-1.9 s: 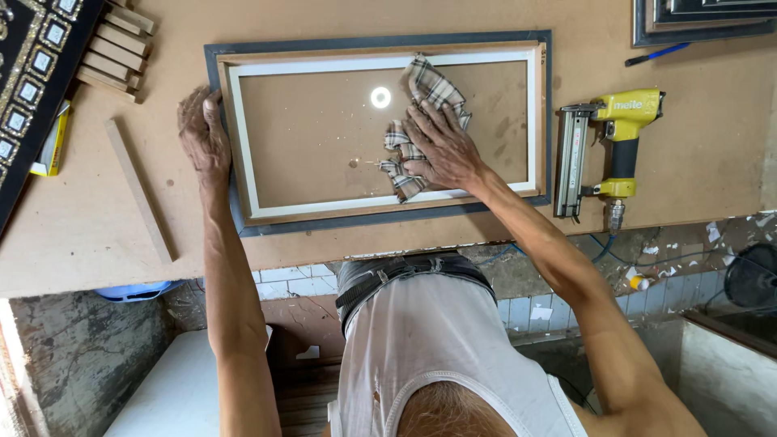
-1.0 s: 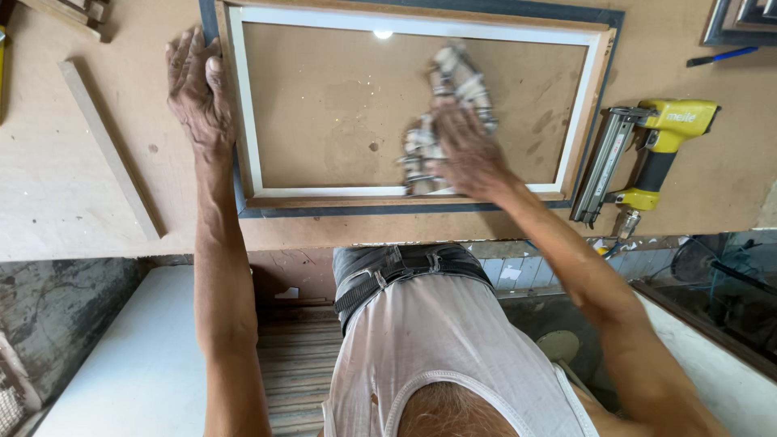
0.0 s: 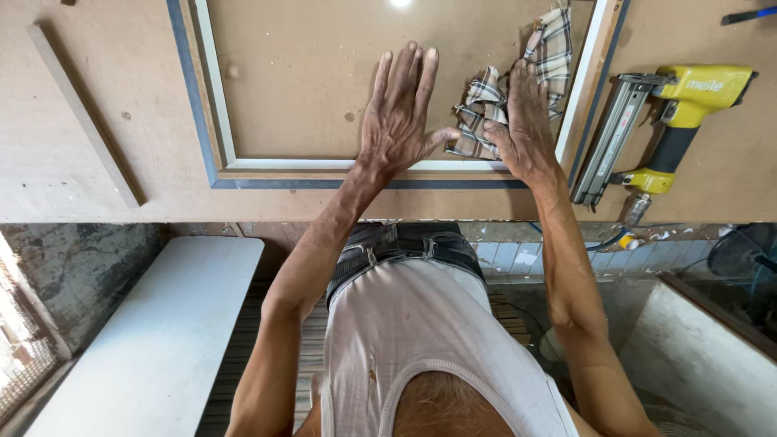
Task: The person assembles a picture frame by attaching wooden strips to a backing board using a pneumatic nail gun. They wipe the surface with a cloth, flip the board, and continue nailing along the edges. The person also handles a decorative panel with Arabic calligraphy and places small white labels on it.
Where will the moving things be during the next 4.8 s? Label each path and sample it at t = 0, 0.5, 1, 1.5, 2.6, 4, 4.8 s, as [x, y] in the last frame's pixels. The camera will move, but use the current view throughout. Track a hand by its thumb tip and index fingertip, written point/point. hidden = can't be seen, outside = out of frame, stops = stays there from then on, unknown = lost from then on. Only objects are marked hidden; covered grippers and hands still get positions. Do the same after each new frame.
plaid cloth: [512, 91] [513, 87] [525, 86] [312, 80] [440, 110] [254, 100] [514, 96]
dark-edged picture frame with glass: [395, 67] [395, 67] [395, 67] [392, 78] [388, 88] [397, 80] [393, 66]
left hand: [457, 147]/[426, 68] [463, 143]/[421, 72] [292, 82]/[235, 32] [201, 84]/[144, 22] [183, 78]/[144, 26] [210, 75]/[148, 18] [475, 153]/[444, 80]
right hand: [489, 123]/[518, 69] [490, 128]/[516, 72] [514, 111]/[556, 56] [310, 121]/[305, 50] [434, 116]/[446, 67] [267, 113]/[237, 70] [489, 124]/[533, 71]

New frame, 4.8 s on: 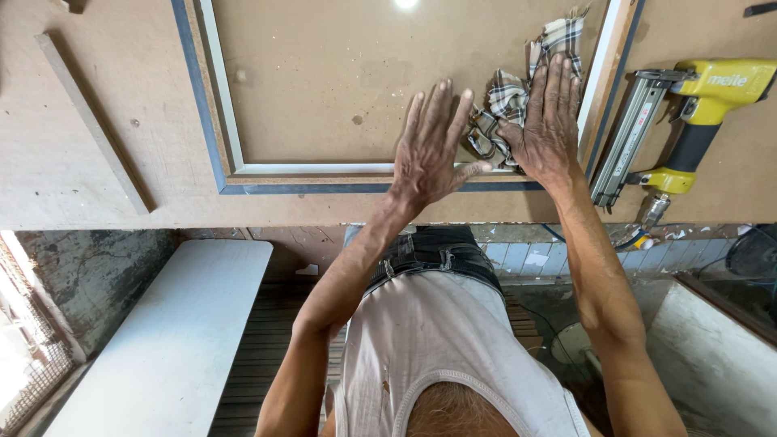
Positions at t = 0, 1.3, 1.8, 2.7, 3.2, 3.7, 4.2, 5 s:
plaid cloth: [524, 95] [259, 109] [522, 114] outside stops
black calligraphy panel with brown backing: hidden outside outside outside outside outside outside [428, 14]
left hand: [485, 154]/[453, 80] [207, 98]/[155, 36] [220, 97]/[165, 38] [54, 96]/[8, 91] outside outside outside [251, 79]/[197, 30]
right hand: [499, 124]/[544, 69] [256, 139]/[238, 72] [506, 120]/[563, 97] outside outside outside outside [612, 76]/[648, 20]

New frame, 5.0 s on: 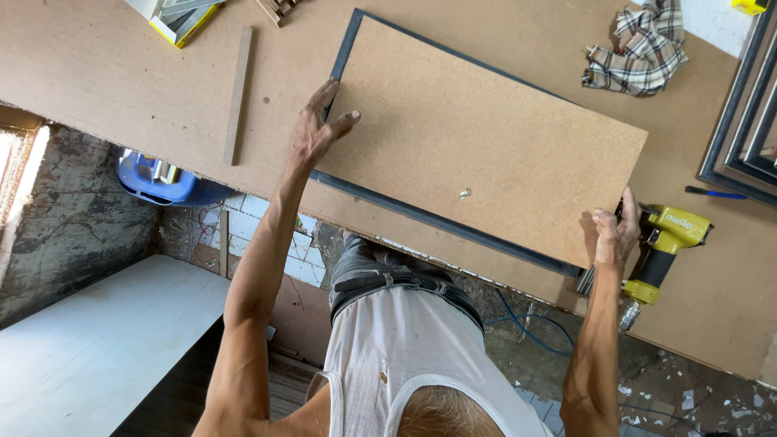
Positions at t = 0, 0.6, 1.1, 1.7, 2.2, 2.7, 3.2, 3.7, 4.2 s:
dark-edged picture frame with glass: [467, 152] [467, 152] [455, 167] [451, 163] [457, 163] [459, 157] [454, 150] [461, 156] [458, 155]
black calligraphy panel with brown backing: [476, 140] [461, 145] [439, 167] [440, 167] [448, 169] [455, 159] [453, 153] [464, 158] [456, 157]
left hand: [358, 121]/[333, 83] [344, 90]/[331, 61] [377, 53]/[383, 39] [386, 48]/[385, 36] [385, 50]/[394, 36] [383, 62]/[375, 9] [342, 195]/[313, 147] [345, 194]/[321, 147] [346, 188]/[315, 139]
right hand: [599, 214]/[624, 187] [580, 232]/[607, 209] [537, 280]/[574, 260] [562, 276]/[576, 254] [533, 243]/[520, 224] [503, 240]/[499, 226] [581, 163]/[612, 131] [586, 155]/[623, 134] [580, 154]/[603, 148]

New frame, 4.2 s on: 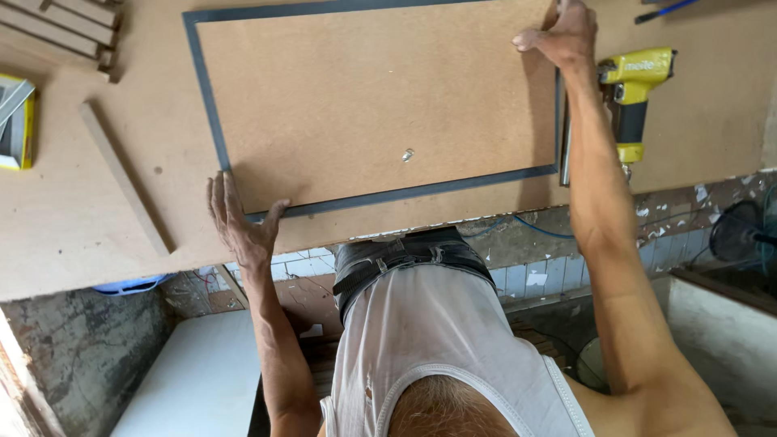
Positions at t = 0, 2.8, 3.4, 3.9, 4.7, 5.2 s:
dark-edged picture frame with glass: [382, 103] [369, 130] [369, 130] [355, 115] [363, 127] [362, 128]
black calligraphy panel with brown backing: [382, 103] [369, 130] [369, 130] [355, 115] [363, 127] [362, 128]
yellow pneumatic nail gun: [625, 97] [610, 124] [602, 94] [622, 59] [589, 15] [573, 14]
left hand: [292, 198]/[231, 169] [520, 52]/[547, 32] [520, 56]/[545, 39] [403, 31]/[386, 6] [308, 52]/[297, 49] [312, 53]/[300, 48]
right hand: [507, 31]/[529, 11] [617, 164]/[623, 134] [619, 131]/[619, 99] [613, 103]/[596, 83] [591, 64]/[582, 43] [575, 69]/[571, 47]

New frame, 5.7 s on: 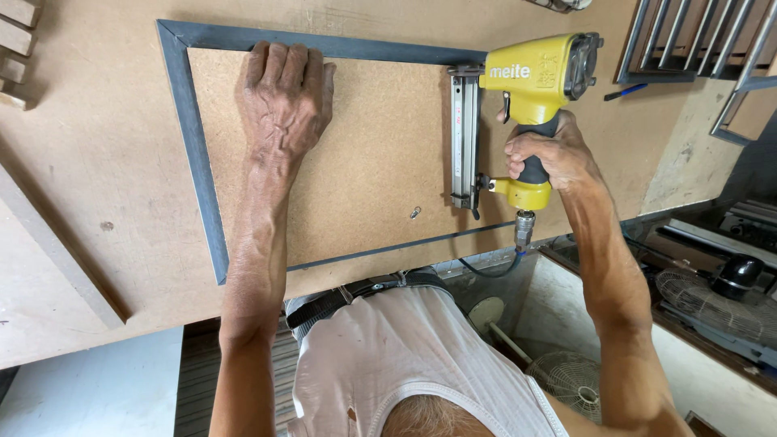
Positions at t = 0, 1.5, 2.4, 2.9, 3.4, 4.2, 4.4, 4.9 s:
dark-edged picture frame with glass: [352, 152] [360, 147] [317, 172] [316, 170] [320, 186] [330, 189] [354, 169] [366, 172]
black calligraphy panel with brown backing: [352, 152] [360, 147] [317, 172] [316, 170] [320, 186] [330, 189] [354, 169] [366, 172]
yellow pneumatic nail gun: [528, 103] [387, 68] [314, 93] [308, 93] [324, 202] [370, 234] [390, 238] [379, 239]
left hand: [324, 68]/[311, 54] [312, 87]/[270, 19] [276, 152]/[234, 115] [277, 161]/[232, 126] [276, 233]/[245, 221] [275, 228]/[246, 205] [283, 239]/[269, 220] [278, 234]/[272, 218]
right hand: [512, 151]/[504, 120] [380, 129]/[370, 93] [341, 156]/[311, 120] [340, 161]/[312, 125] [353, 248]/[324, 214] [389, 278]/[365, 246] [403, 278]/[382, 250] [390, 281]/[372, 250]

